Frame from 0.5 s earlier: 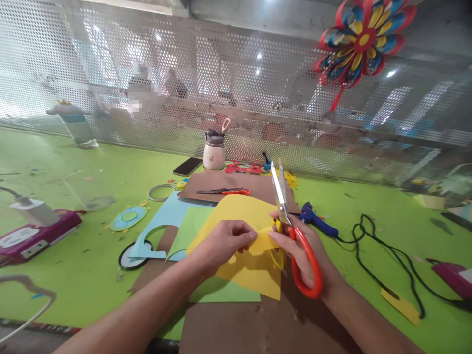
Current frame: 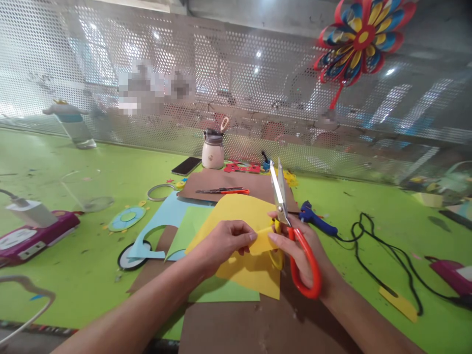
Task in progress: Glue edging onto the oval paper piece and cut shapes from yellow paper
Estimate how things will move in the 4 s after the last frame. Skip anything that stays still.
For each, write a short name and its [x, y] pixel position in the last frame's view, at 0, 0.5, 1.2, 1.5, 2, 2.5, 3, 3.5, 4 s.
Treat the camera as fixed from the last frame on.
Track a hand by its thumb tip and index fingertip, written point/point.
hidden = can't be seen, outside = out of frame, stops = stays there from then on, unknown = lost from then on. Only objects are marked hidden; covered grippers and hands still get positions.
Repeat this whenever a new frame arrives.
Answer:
large scissors with red and yellow handles: [288, 229] [290, 230] [286, 226] [286, 228] [285, 228] [285, 226] [288, 223] [294, 228] [300, 230]
small folded yellow paper piece: [261, 241] [261, 240] [261, 239] [262, 243] [263, 245] [267, 247] [262, 230] [260, 218] [263, 220]
left hand: [260, 236]/[256, 243] [256, 224]/[257, 239] [262, 240]/[256, 245] [264, 240]/[256, 250] [261, 236]/[256, 247] [264, 249]/[257, 253] [259, 234]/[253, 239] [254, 224]/[249, 228] [256, 227]/[251, 231]
right hand: [270, 235]/[270, 216] [272, 235]/[270, 217] [270, 234]/[268, 216] [268, 232]/[266, 217] [269, 233]/[268, 218] [268, 232]/[266, 218] [276, 220]/[265, 217] [277, 221]/[272, 214] [279, 228]/[277, 213]

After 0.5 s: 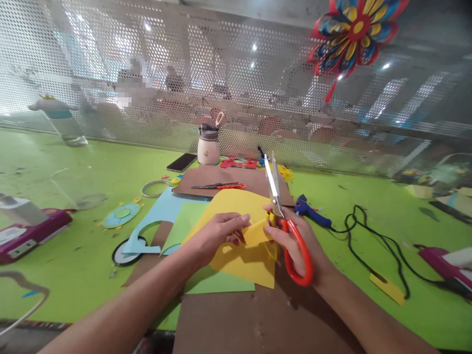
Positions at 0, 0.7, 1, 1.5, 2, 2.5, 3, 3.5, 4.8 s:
small folded yellow paper piece: [255, 233] [255, 233] [256, 236] [257, 238] [261, 239] [255, 223] [253, 212] [257, 213] [260, 221]
left hand: [249, 218]/[251, 233] [256, 233]/[251, 238] [257, 233]/[250, 243] [255, 229]/[250, 240] [258, 241]/[251, 246] [253, 227]/[247, 232] [247, 218]/[242, 222] [250, 220]/[245, 224] [254, 224]/[252, 231]
right hand: [265, 228]/[264, 211] [263, 227]/[262, 210] [262, 225]/[260, 211] [263, 226]/[261, 212] [261, 225]/[259, 212] [269, 213]/[259, 210] [269, 213]/[265, 207] [271, 220]/[270, 206] [269, 223]/[270, 206]

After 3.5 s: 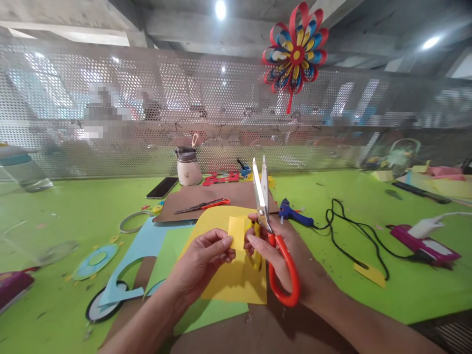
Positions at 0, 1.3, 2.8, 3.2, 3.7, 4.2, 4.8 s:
left hand: [233, 240]/[229, 245] [237, 243]/[237, 251] [234, 242]/[231, 250] [237, 241]/[231, 248] [237, 241]/[233, 246] [236, 240]/[235, 250] [239, 244]/[234, 254]

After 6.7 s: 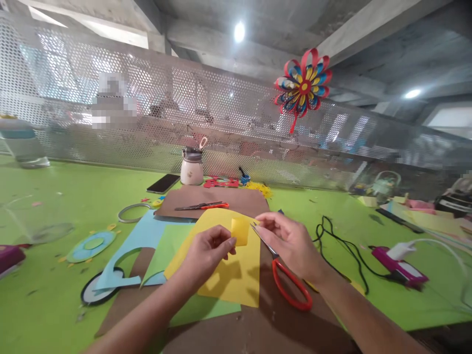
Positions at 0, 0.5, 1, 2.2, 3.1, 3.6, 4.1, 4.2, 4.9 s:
small folded yellow paper piece: [240, 232] [238, 235] [236, 238] [247, 259] [248, 263] stops
left hand: [239, 239]/[234, 246] [236, 239]/[240, 228] [239, 238]/[243, 235] [242, 240]/[238, 248] [244, 249]/[239, 255] [243, 251]/[240, 258] [244, 253]/[241, 259] stops
right hand: [259, 230]/[255, 224] [243, 230]/[241, 237] [238, 231]/[236, 234] [242, 239]/[245, 241] [241, 242]/[244, 247] [240, 250]/[244, 250] [242, 245]/[247, 251] [243, 243]/[248, 251] [242, 250]/[247, 255]

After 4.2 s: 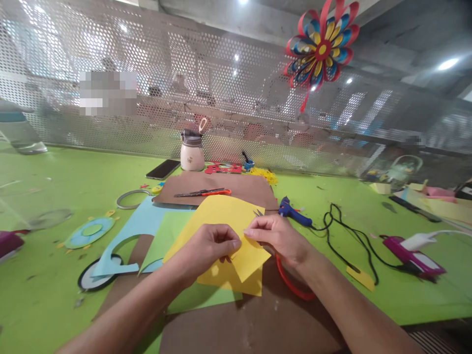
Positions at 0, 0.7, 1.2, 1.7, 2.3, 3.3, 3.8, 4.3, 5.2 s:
small folded yellow paper piece: [250, 259] [251, 256] [254, 256] [254, 255] [253, 252] [250, 265] [251, 266] [250, 261] [231, 226]
left hand: [243, 244]/[240, 251] [245, 246]/[242, 253] [243, 244]/[238, 253] [241, 245]/[237, 253] [242, 243]/[238, 251] [242, 250]/[240, 257] [241, 249]/[240, 255] [241, 240]/[238, 248] [232, 222]/[231, 234]
right hand: [243, 234]/[248, 242] [242, 241]/[247, 245] [245, 235]/[251, 242] [245, 233]/[250, 242] [248, 231]/[251, 236] [246, 230]/[247, 244] [243, 247]/[247, 247] [245, 242]/[248, 244] [252, 234]/[239, 227]

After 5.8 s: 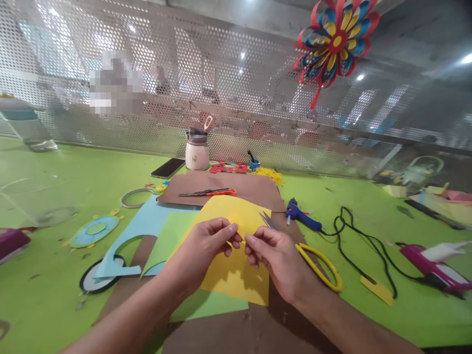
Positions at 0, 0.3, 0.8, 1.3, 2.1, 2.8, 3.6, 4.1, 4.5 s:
large scissors with red and yellow handles: [295, 246] [295, 246] [295, 246] [290, 253] [297, 257] [234, 255] [245, 253] [252, 254] [250, 259]
small folded yellow paper piece: [240, 226] [241, 224] [222, 205] [213, 201] [200, 192] [194, 185] [204, 190] [207, 193] [207, 198]
left hand: [239, 225]/[238, 241] [243, 231]/[238, 240] [229, 215]/[224, 222] [220, 209]/[214, 215] [205, 201]/[200, 204] [198, 196]/[196, 198] [205, 203]/[200, 203] [210, 202]/[208, 206] [212, 207]/[209, 210]
right hand: [245, 236]/[249, 248] [245, 234]/[249, 246] [256, 228]/[255, 235] [312, 280]/[295, 248] [287, 268]/[280, 239] [235, 261]/[228, 251] [248, 261]/[231, 253] [253, 263]/[235, 254] [243, 271]/[239, 256]

